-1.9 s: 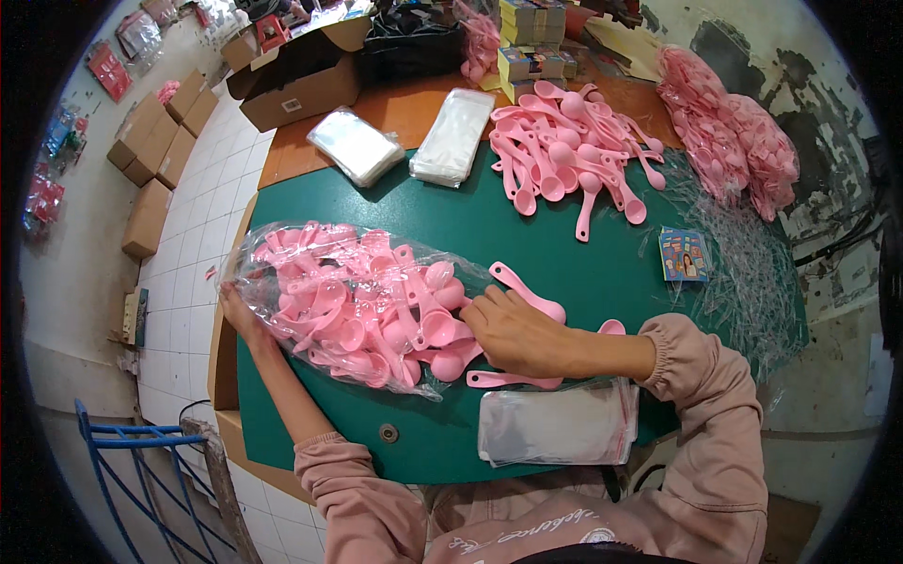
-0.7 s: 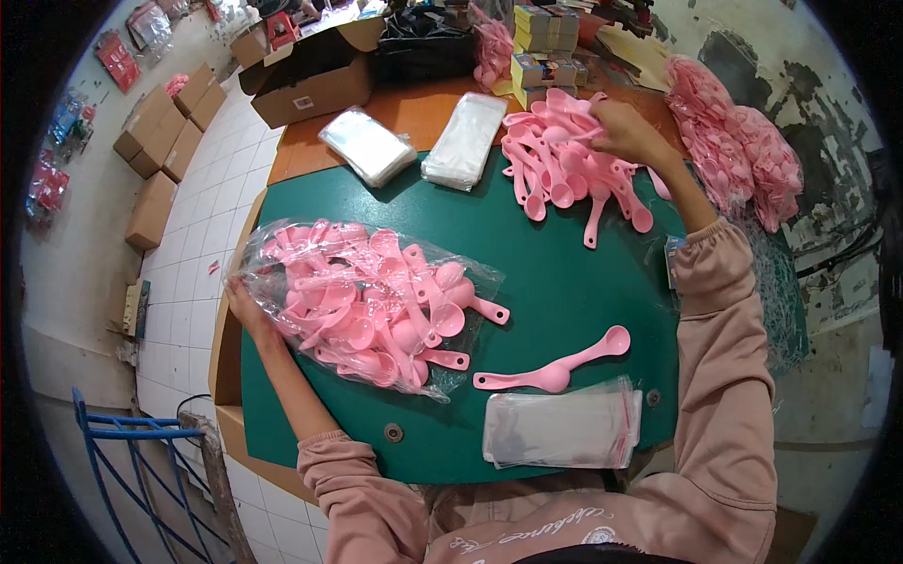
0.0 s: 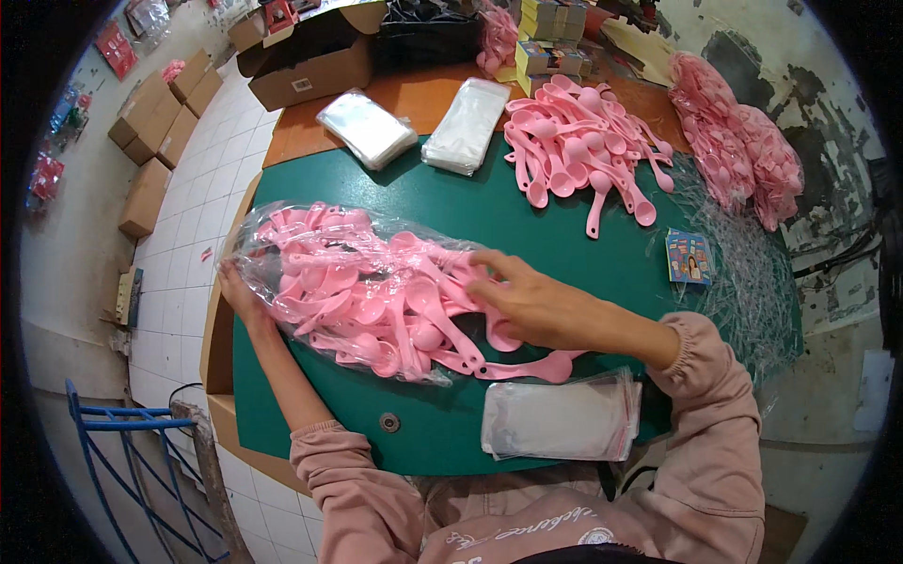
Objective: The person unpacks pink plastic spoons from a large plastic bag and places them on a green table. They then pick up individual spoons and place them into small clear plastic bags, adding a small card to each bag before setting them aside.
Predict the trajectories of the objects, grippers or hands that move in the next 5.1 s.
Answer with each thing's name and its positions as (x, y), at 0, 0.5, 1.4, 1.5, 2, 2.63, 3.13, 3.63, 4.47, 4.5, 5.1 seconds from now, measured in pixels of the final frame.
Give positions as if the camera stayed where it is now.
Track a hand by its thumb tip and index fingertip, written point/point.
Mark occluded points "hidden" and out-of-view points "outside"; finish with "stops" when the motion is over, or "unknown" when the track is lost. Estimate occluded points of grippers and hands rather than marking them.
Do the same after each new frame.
bunch of pink spoons: (487, 307) (559, 315) (540, 316) (541, 314) (545, 304) (535, 315) (589, 103) hidden hidden hidden hidden
bunch of pink spoons: hidden hidden (560, 265) (560, 265) (560, 265) (560, 265) (560, 265) (566, 259) (598, 333) (599, 330) (518, 359)
right hand: (508, 319)/(481, 285) (586, 318)/(555, 244) (552, 329)/(532, 292) (556, 321)/(542, 286) (563, 320)/(558, 300) (553, 316)/(548, 300) (605, 132)/(605, 111) (537, 285)/(517, 266) (609, 347)/(602, 326) (606, 343)/(599, 322) (529, 371)/(523, 353)

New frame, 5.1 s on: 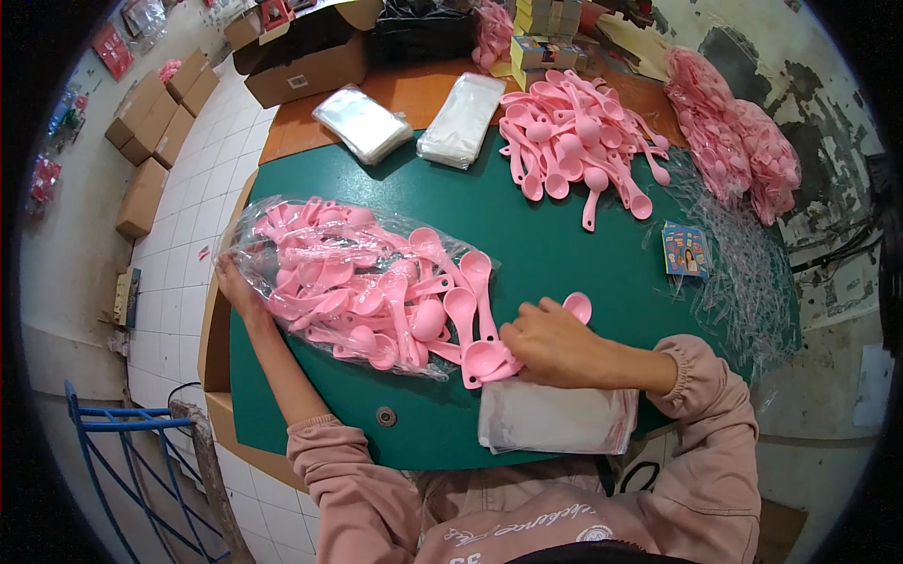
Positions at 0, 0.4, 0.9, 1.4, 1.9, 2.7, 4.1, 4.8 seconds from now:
bunch of pink spoons: (515, 350) (596, 96) hidden hidden hidden hidden hidden hidden
bunch of pink spoons: hidden hidden (457, 293) (508, 282) (585, 293) (596, 322) (589, 125) hidden
right hand: (526, 363)/(520, 345) (598, 110)/(591, 89) (457, 359)/(444, 301) (529, 330)/(502, 293) (599, 325)/(578, 265) (620, 332)/(617, 307) (595, 162)/(599, 147) (508, 330)/(516, 285)

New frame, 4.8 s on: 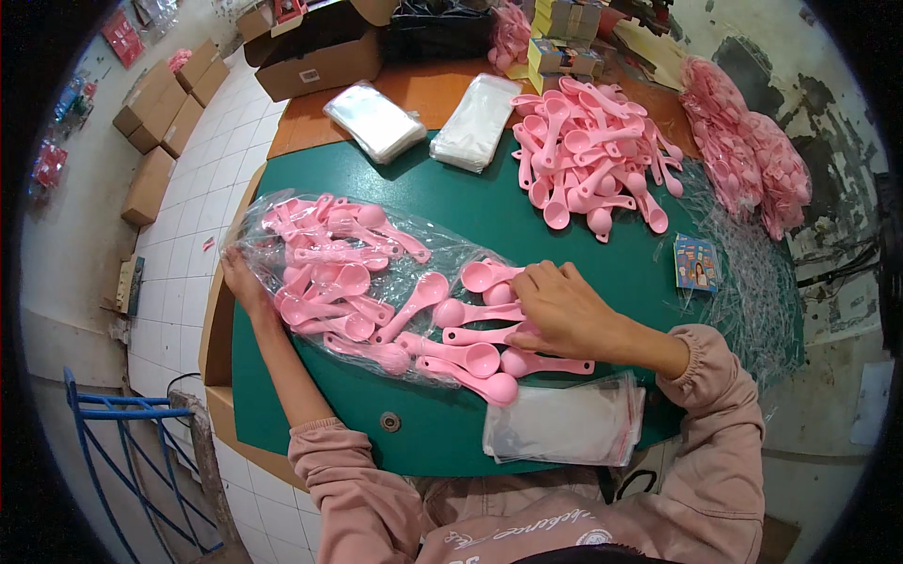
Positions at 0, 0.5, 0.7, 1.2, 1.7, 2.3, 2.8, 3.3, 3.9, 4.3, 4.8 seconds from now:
bunch of pink spoons: (491, 314) (474, 304) (470, 307) (466, 309) (495, 293) (607, 107) hidden hidden hidden hidden hidden
bunch of pink spoons: (464, 364) (464, 364) (464, 364) (464, 364) (464, 364) (464, 364) (455, 338) (443, 350) (459, 330) (613, 127) (620, 88)
right hand: (515, 338)/(525, 293) (506, 330)/(506, 284) (509, 331)/(504, 290) (503, 328)/(496, 297) (523, 319)/(519, 296) (611, 127)/(616, 104) (469, 353)/(469, 326) (472, 380)/(468, 345) (485, 355)/(486, 331) (616, 154)/(617, 130) (623, 104)/(626, 92)

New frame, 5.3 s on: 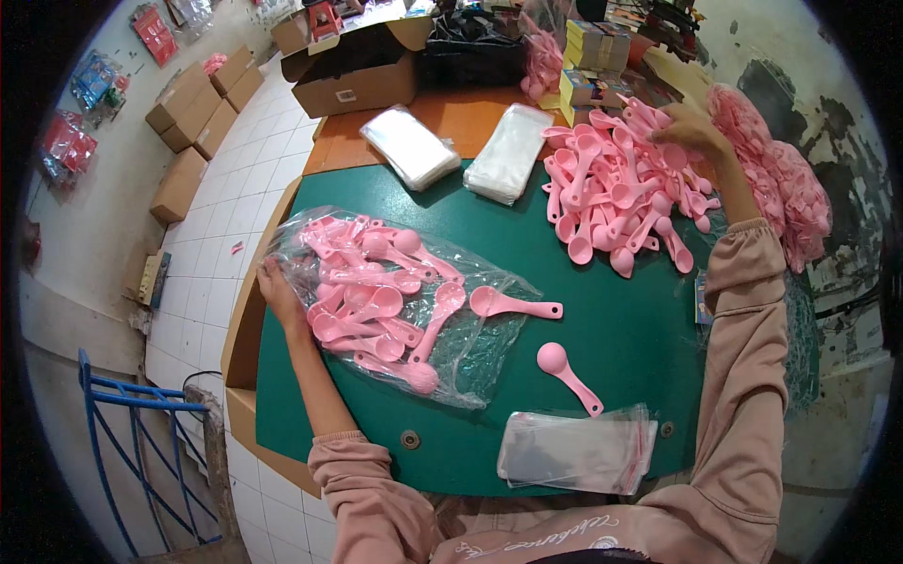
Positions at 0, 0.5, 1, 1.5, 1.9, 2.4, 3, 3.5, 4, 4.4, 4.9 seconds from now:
bunch of pink spoons: hidden (364, 322) (389, 324) (525, 350) (539, 353) (538, 355) (562, 348) (552, 374) (619, 183) hidden hidden
left hand: (265, 256)/(277, 254) (263, 261)/(274, 258) (294, 247)/(289, 235) (291, 245)/(284, 237) (291, 246)/(285, 237) (292, 245)/(282, 235) (293, 245)/(287, 236) (292, 245)/(288, 238) (290, 246)/(286, 238) (290, 246)/(284, 240) (293, 244)/(290, 236)
right hand: (654, 141)/(655, 125) (602, 222)/(594, 204) (393, 354)/(352, 323) (554, 393)/(542, 369) (566, 379)/(564, 337) (567, 379)/(569, 351) (598, 372)/(598, 352) (587, 385)/(587, 366) (648, 218)/(640, 212) (641, 285)/(661, 240) (539, 407)/(530, 372)

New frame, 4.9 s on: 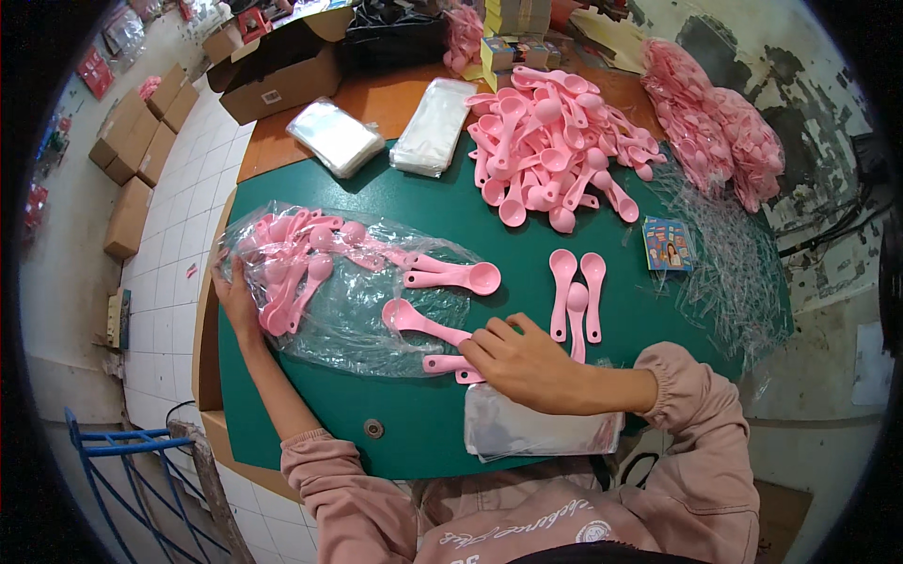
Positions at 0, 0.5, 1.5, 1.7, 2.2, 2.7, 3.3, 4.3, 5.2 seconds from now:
large clear plastic bag: (348, 289) (351, 285) (343, 300) (346, 291) (345, 294) (340, 304) (323, 268) (342, 289) (341, 290)
bunch of pink spoons: (577, 298) (560, 283) hidden hidden hidden hidden hidden hidden hidden
bunch of pink spoons: (456, 275) (456, 275) (456, 275) (426, 278) (457, 354) (508, 274) hidden hidden hidden
bunch of pink spoons: hidden hidden hidden hidden hidden hidden (468, 257) (487, 274) (558, 67)
left hand: (232, 255)/(228, 249) (232, 254)/(226, 249) (232, 263)/(227, 258) (235, 258)/(229, 253) (235, 257)/(230, 253) (212, 276)/(211, 252) (182, 234)/(172, 190) (239, 288)/(209, 277) unknown
right hand: (496, 378)/(479, 343) (552, 319)/(584, 265) (505, 244)/(490, 231) (442, 302)/(431, 271) (473, 368)/(469, 339) (545, 286)/(533, 264) (567, 270)/(555, 246) (504, 313)/(510, 284) (572, 108)/(576, 91)

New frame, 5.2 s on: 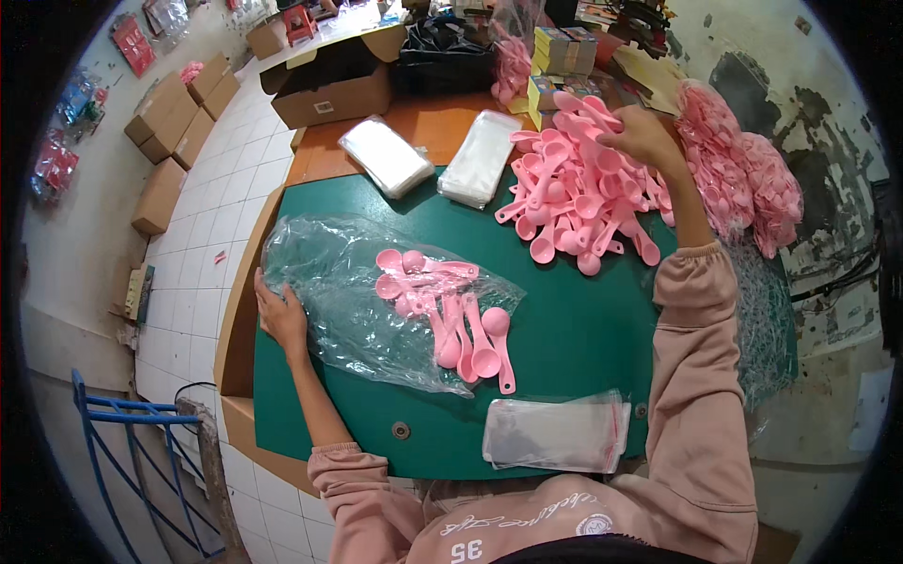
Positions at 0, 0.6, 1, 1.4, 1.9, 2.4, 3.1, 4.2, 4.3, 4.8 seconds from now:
bunch of pink spoons: (481, 343) (493, 356) (440, 366) (495, 363) (559, 124) hidden hidden hidden hidden hidden
bunch of pink spoons: (426, 283) (426, 283) (426, 283) (426, 283) (426, 283) (395, 301) (407, 316) (542, 305) (577, 220) hidden
right hand: (602, 155)/(607, 139) (495, 347)/(477, 343) (442, 358)/(424, 352) (507, 349)/(488, 335) (564, 164)/(565, 143) (426, 329)/(401, 286) (431, 329)/(423, 319) (575, 316)/(558, 299) (615, 239)/(599, 221) (448, 343)/(417, 331)

